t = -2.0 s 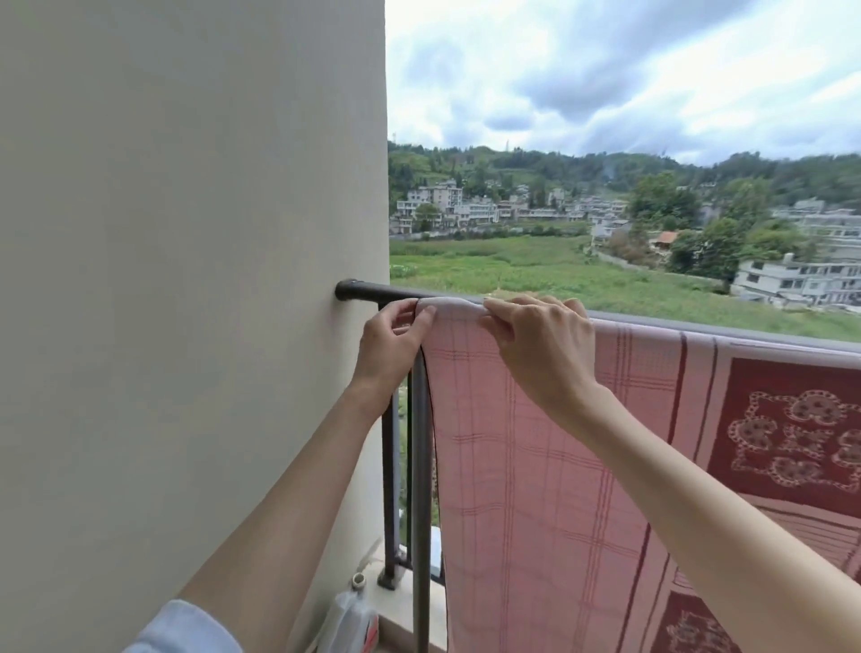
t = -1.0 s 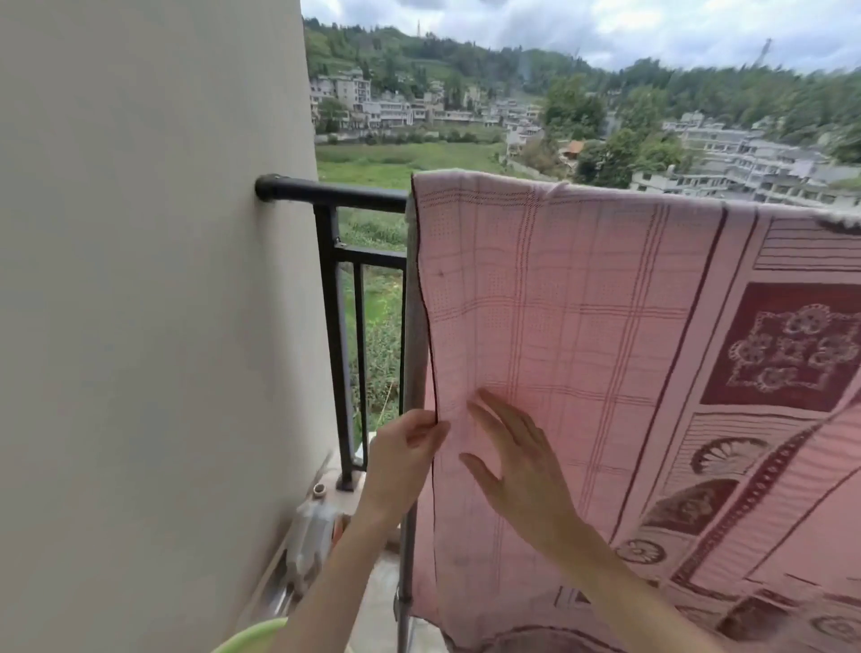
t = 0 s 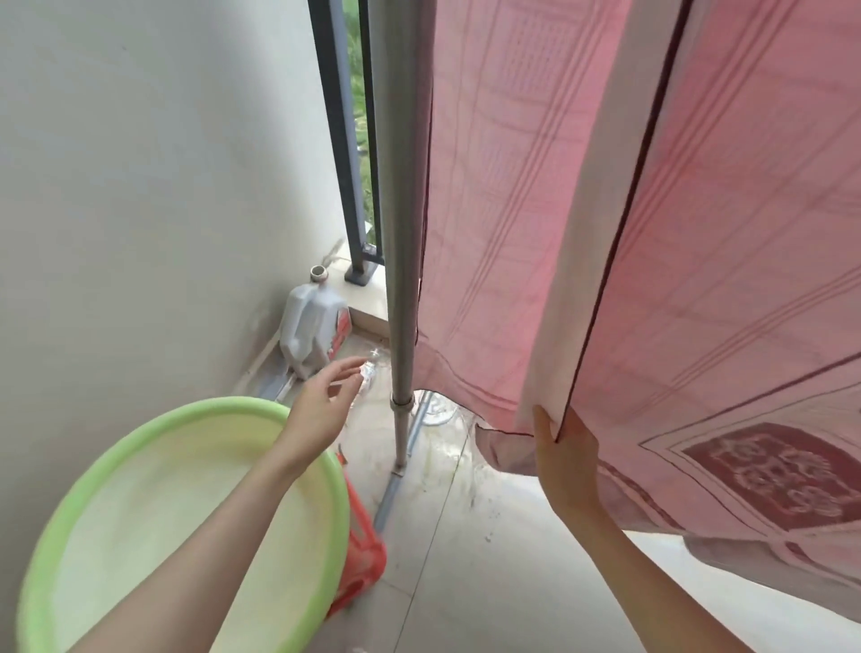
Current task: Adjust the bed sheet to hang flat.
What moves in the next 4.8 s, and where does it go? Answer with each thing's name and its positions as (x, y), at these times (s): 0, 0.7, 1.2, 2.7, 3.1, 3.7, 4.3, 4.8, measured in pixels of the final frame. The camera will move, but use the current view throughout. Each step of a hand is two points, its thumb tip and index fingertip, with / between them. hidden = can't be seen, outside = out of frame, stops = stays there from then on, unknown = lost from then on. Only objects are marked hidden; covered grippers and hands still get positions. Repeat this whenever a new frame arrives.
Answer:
pink patterned bed sheet: (686, 269) (611, 336) (582, 345) (540, 408) (533, 401) (530, 412) (527, 413) (516, 400)
left hand: (360, 374)/(373, 359) (442, 349)/(446, 330) (387, 367)/(394, 370) (386, 444)/(387, 443) (390, 449)/(401, 447) (422, 458)/(416, 452) (400, 438)/(401, 433) (383, 429)/(386, 434)
right hand: (537, 408)/(531, 417) (511, 413)/(498, 415) (481, 434)/(467, 435) (474, 459)/(470, 462) (452, 459)/(450, 451) (427, 452)/(423, 441) (454, 459)/(448, 450) (467, 456)/(467, 451)

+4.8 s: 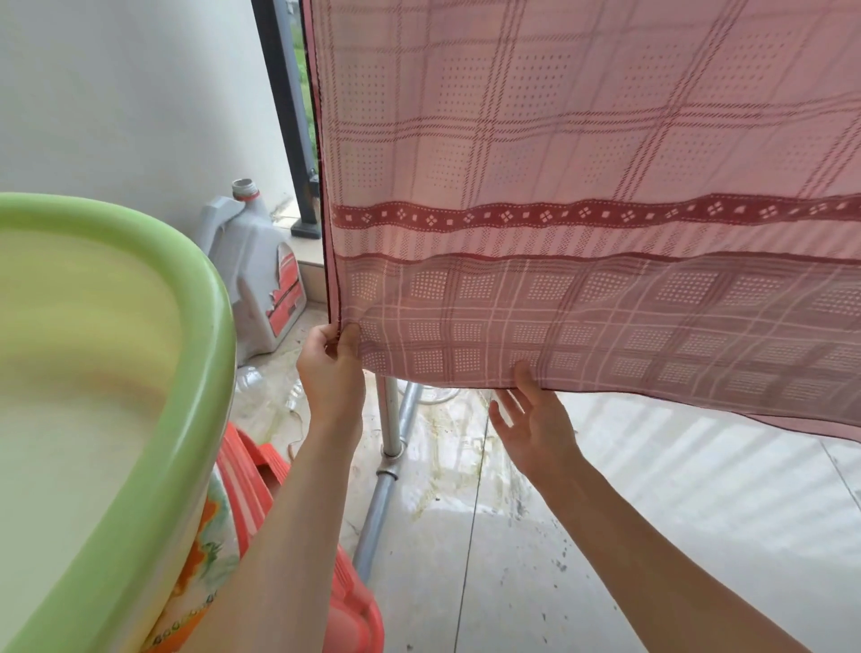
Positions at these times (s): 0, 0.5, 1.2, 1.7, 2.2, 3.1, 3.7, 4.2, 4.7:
pink patterned bed sheet: (592, 195) (574, 200) (583, 196) (598, 228) (583, 217) (582, 220) (566, 220) (564, 233) (567, 227)
left hand: (347, 324)/(354, 324) (328, 325)/(330, 323) (338, 324)/(340, 324) (340, 319)/(342, 320) (329, 318)/(331, 321) (350, 340)/(356, 326) (350, 368)/(351, 357) (368, 372)/(375, 360) (347, 351)/(347, 355)
right hand: (510, 365)/(508, 360) (475, 366)/(469, 362) (592, 366)/(595, 358) (638, 392)/(621, 378) (624, 387)/(606, 379) (461, 380)/(459, 374) (399, 369)/(399, 365) (396, 364)/(396, 362) (509, 337)/(481, 330)

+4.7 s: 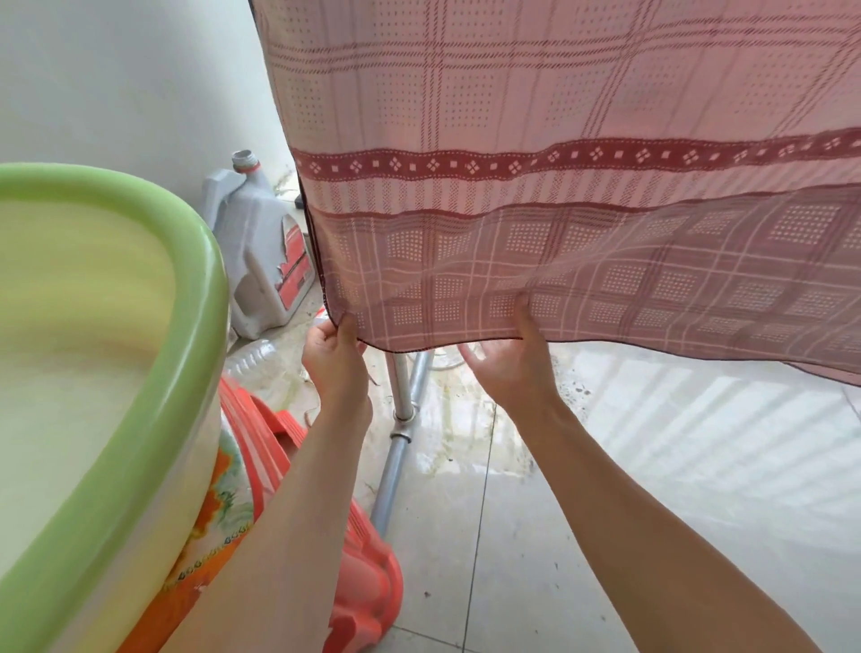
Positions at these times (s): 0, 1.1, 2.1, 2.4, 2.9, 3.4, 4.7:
pink patterned bed sheet: (572, 175) (600, 186) (617, 192) (634, 179) (707, 208) (752, 229) outside
left hand: (352, 315)/(352, 319) (473, 322)/(470, 316) (463, 337)/(460, 335) (466, 336)/(461, 337) (626, 373)/(622, 369) (668, 377)/(668, 374) (654, 382)/(663, 376)
right hand: (513, 294)/(487, 290) (545, 335)/(542, 330) (539, 350)/(536, 342) (693, 346)/(677, 337) (758, 367)/(751, 354) (749, 379)/(743, 366) outside

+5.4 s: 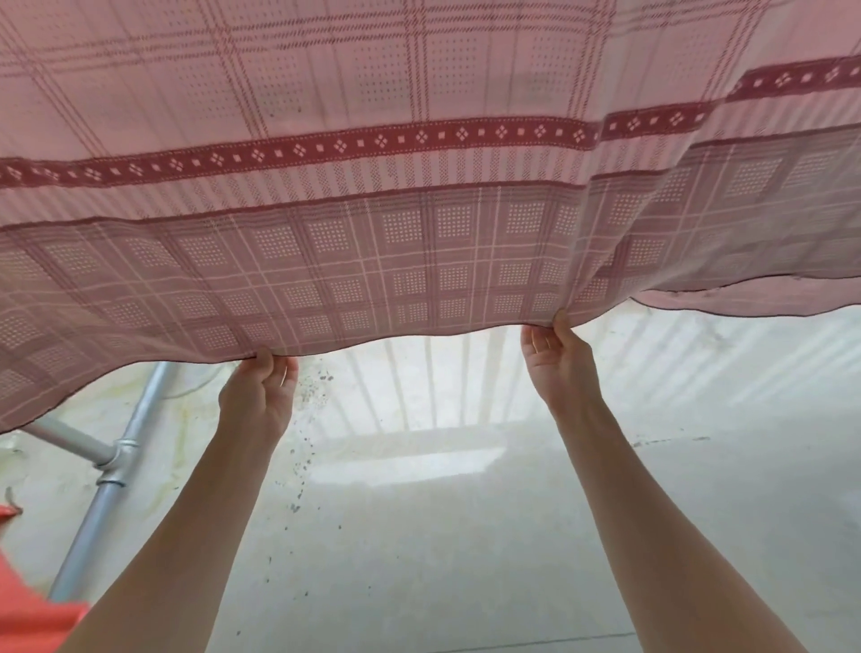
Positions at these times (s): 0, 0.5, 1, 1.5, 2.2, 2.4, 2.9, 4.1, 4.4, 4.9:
pink patterned bed sheet: (424, 168) (491, 163) (563, 163) (595, 164) (593, 162) (604, 162) (631, 172) (632, 156) (702, 134) (826, 119)
left hand: (279, 351)/(268, 342) (436, 326)/(447, 315) (467, 331)/(473, 326) (455, 329)/(461, 325) (463, 335)/(467, 325) (468, 336)/(473, 326) (534, 313)/(535, 303) (574, 340)/(585, 335) (690, 340)/(681, 330) (664, 310)/(663, 302)
right hand: (550, 312)/(546, 301) (558, 326)/(559, 316) (670, 294)/(644, 289) (697, 304)/(689, 293) (704, 306)/(715, 297) (718, 305)/(722, 294) (724, 292)/(710, 283) (722, 329)/(724, 315) (734, 332)/(729, 315) outside

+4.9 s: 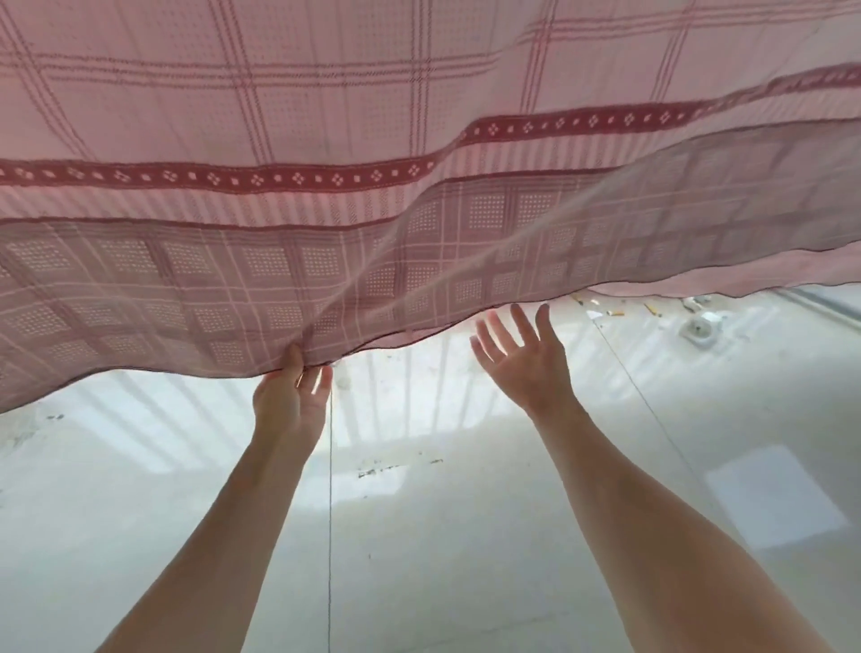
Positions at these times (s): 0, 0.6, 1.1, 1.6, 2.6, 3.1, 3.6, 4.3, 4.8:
pink patterned bed sheet: (424, 168) (435, 149) (441, 180) (441, 183) (468, 204) (467, 205) (470, 192) (490, 163) (619, 161)
left hand: (303, 345)/(299, 338) (313, 304)/(337, 306) (397, 334)/(408, 321) (380, 343)/(383, 331) (407, 340)/(419, 344) (400, 351)/(405, 351) (376, 355)/(381, 356) (367, 331)/(367, 329) (575, 306)/(575, 296)
right hand: (536, 300)/(506, 304) (495, 297)/(488, 293) (515, 313)/(484, 317) (512, 304)/(501, 297) (549, 317)/(546, 308) (546, 324)/(547, 318) (533, 337)/(532, 328) (631, 280)/(626, 279) (646, 296)/(643, 293)

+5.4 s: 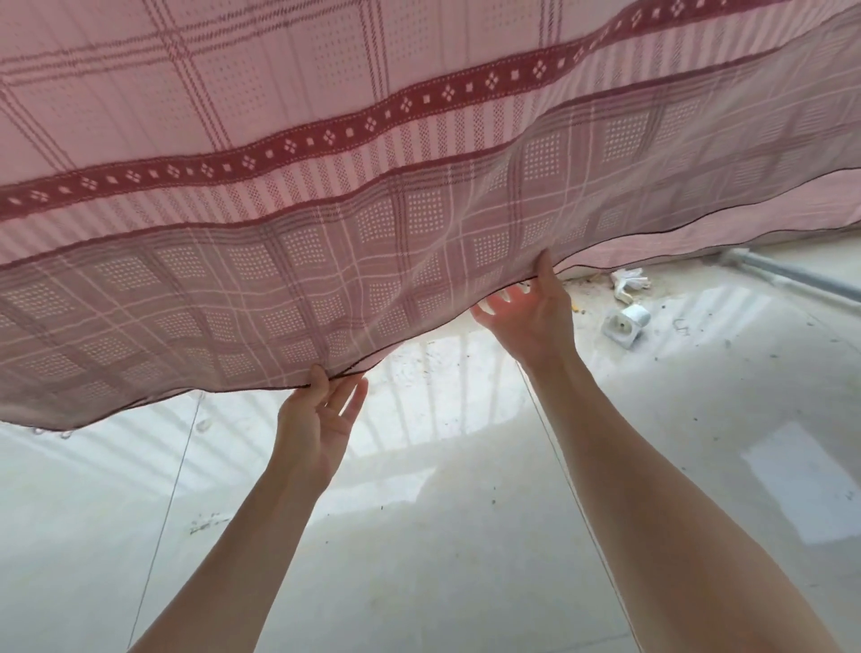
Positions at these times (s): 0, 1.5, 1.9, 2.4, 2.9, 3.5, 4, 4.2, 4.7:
pink patterned bed sheet: (404, 168) (444, 162) (494, 164) (535, 171) (550, 178) (577, 166) (610, 163) (597, 151) (650, 79)
left hand: (325, 363)/(337, 355) (359, 359)/(360, 349) (506, 334)/(504, 330) (445, 339)/(439, 323) (480, 347)/(479, 333) (456, 310)/(474, 313) (555, 323)/(563, 315) (524, 319)/(531, 316) (584, 308)/(586, 308)
right hand: (530, 248)/(506, 248) (560, 323)/(553, 322) (575, 327)/(573, 312) (669, 297)/(655, 284) (691, 327)/(691, 319) (691, 302)/(672, 287) (718, 290)/(700, 281) (743, 282)/(726, 274) (833, 288)/(827, 275)

